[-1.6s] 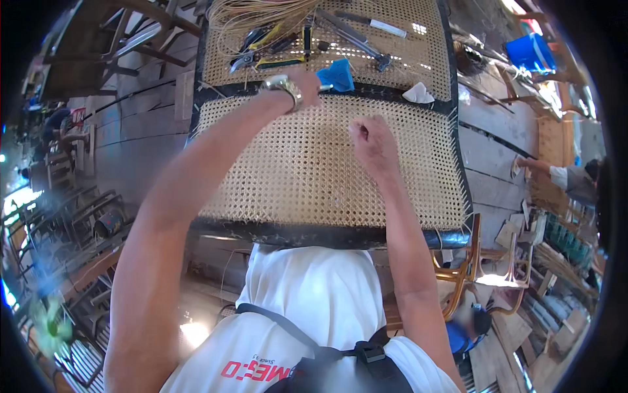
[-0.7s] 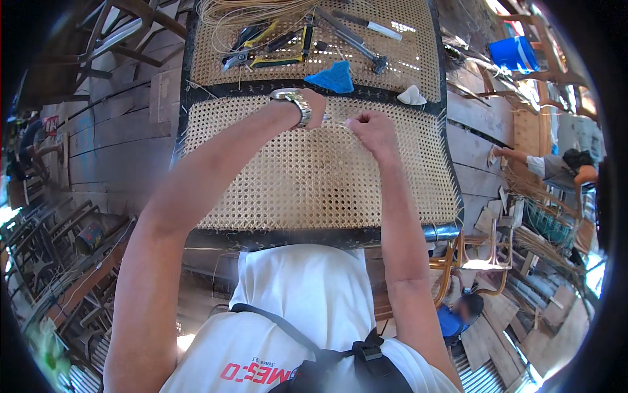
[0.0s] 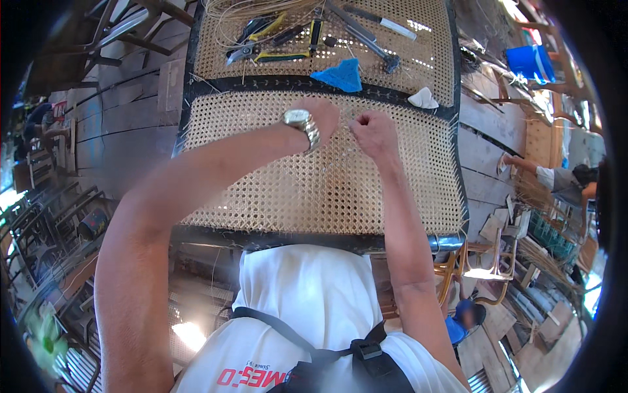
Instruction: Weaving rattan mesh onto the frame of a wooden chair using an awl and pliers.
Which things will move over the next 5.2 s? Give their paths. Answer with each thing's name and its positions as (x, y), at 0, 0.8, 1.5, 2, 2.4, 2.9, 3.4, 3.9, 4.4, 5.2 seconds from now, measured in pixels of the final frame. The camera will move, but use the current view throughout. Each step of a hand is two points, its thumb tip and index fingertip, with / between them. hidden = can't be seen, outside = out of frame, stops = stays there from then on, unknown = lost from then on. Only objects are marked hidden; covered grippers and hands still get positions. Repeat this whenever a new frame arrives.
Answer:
slim metal awl: hidden hidden hidden (326, 119) (321, 114) (315, 107) (317, 110) (319, 113) (241, 53) hidden
rattan weaving strand: (348, 123) (314, 83) (342, 118) (334, 118) (297, 85) (336, 113) (338, 116) (327, 113) (293, 89) (334, 107)
left hand: (326, 125)/(324, 119) (308, 68)/(280, 61) (319, 114)/(317, 110) (333, 116)/(317, 117) (244, 43)/(228, 44) (313, 103)/(305, 99) (320, 110)/(316, 107) (326, 108)/(309, 115) (237, 58)/(227, 59) (314, 104)/(309, 97)
right hand: (352, 124)/(356, 129) (329, 102)/(331, 91) (345, 116)/(353, 122) (340, 120)/(345, 122) (333, 119)/(336, 114) (343, 108)/(350, 111) (342, 115)/(351, 116) (330, 119)/(338, 123) (320, 106)/(326, 98) (337, 108)/(344, 111)

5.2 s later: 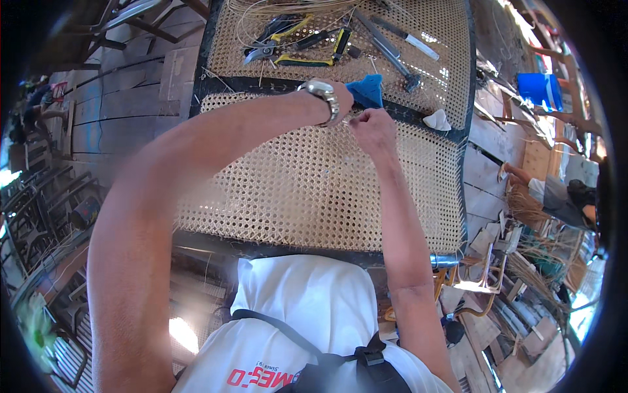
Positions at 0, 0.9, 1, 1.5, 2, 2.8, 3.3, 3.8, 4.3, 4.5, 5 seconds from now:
blue cloth: (366, 91) (366, 91) (366, 91) (366, 91) (366, 91) (366, 91) (366, 91) (366, 91) (366, 91) (367, 88) (367, 62)
slim metal awl: hidden (289, 82) hidden hidden hidden hidden hidden hidden hidden (284, 73) (317, 86)
rattan weaving strand: (349, 120) (316, 98) (333, 88) (339, 114) (343, 113) (345, 115) (339, 113) (334, 110) (329, 109) (312, 98) (319, 102)
left hand: (329, 115)/(324, 106) (284, 81)/(276, 82) (301, 95)/(293, 94) (321, 103)/(316, 97) (321, 107)/(318, 107) (325, 109)/(324, 99) (324, 106)/(324, 97) (313, 101)/(306, 100) (291, 68)/(279, 66) (306, 88)/(267, 92) (324, 105)/(313, 101)
right hand: (352, 121)/(358, 124) (329, 109)/(331, 104) (335, 102)/(334, 102) (348, 115)/(354, 119) (348, 117)/(352, 121) (348, 116)/(354, 121) (345, 113)/(353, 119) (337, 113)/(342, 118) (339, 125)/(346, 119) (354, 119)/(362, 103) (351, 97)/(357, 91)

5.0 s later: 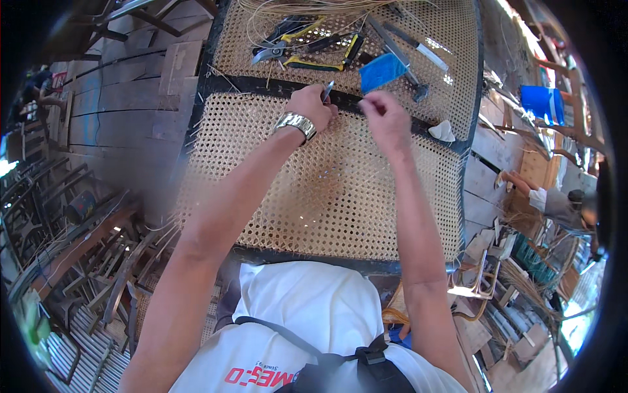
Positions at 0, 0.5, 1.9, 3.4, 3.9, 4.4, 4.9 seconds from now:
slim metal awl: (327, 90) (331, 85) hidden hidden (313, 86) (300, 76) (314, 84)
rattan weaving strand: (329, 107) (335, 111) (340, 114) (334, 115) (334, 108) hidden hidden
left hand: (333, 110)/(322, 105) (338, 101)/(330, 94) (329, 115)/(324, 105) (335, 112)/(319, 113) (329, 100)/(305, 100) (320, 86)/(318, 95) (327, 97)/(309, 99)
right hand: (361, 104)/(368, 98) (339, 123)/(341, 114) (351, 123)/(356, 125) (340, 116)/(346, 107) (345, 116)/(349, 102) (332, 100)/(335, 98) (413, 83)/(422, 79)

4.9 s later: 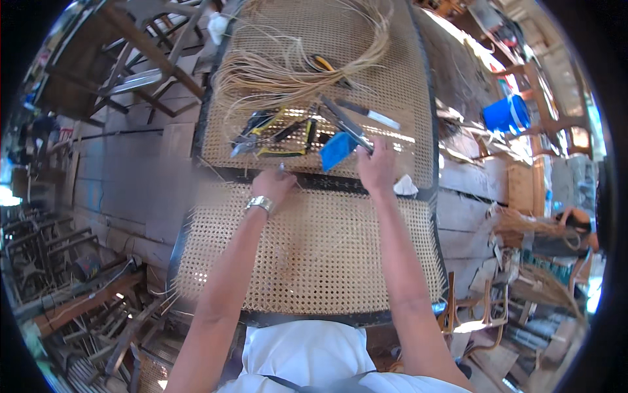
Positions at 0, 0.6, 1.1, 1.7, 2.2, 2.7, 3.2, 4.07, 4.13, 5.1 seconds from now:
yellow-handled pruning shears: (261, 140) (252, 142) (223, 140) (336, 150) (319, 166) (304, 171) (355, 124) (372, 237) (363, 238) (333, 231)
slim metal awl: (282, 167) (249, 161) (257, 153) (271, 140) (283, 135) (267, 140) (262, 194) hidden hidden hidden
loose curled rattan scrap: hidden hidden hidden (330, 109) (332, 128) (290, 124) (292, 149) (277, 174) (281, 174) hidden
left hand: (293, 177)/(279, 181) (251, 166)/(254, 177) (206, 170)/(212, 168) (300, 141)/(284, 134) (318, 113)/(319, 116) (275, 104)/(278, 108) (289, 161)/(285, 175) (277, 188)/(264, 184) (286, 196)/(272, 194) (171, 176)/(165, 149)
right hand: (363, 148)/(371, 141) (272, 153)/(273, 144) (237, 143)/(257, 148) (361, 173)/(347, 176) (346, 167)/(337, 180) (335, 163)/(327, 183) (375, 139)/(356, 150) (404, 251)/(368, 224) (392, 248)/(363, 228) (342, 227)/(326, 232)

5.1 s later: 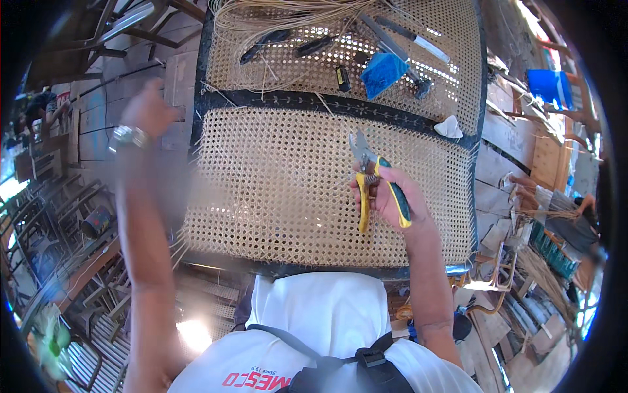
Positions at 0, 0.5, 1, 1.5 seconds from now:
yellow-handled pruning shears: (372, 172) (348, 146) (346, 142) (399, 121)
left hand: (171, 109)/(162, 80) (319, 95)/(305, 98) (315, 94)/(307, 100) (204, 117)/(183, 96)
right hand: (383, 168)/(361, 171) (350, 135)/(342, 146) (340, 133)/(341, 142) (396, 139)/(403, 108)

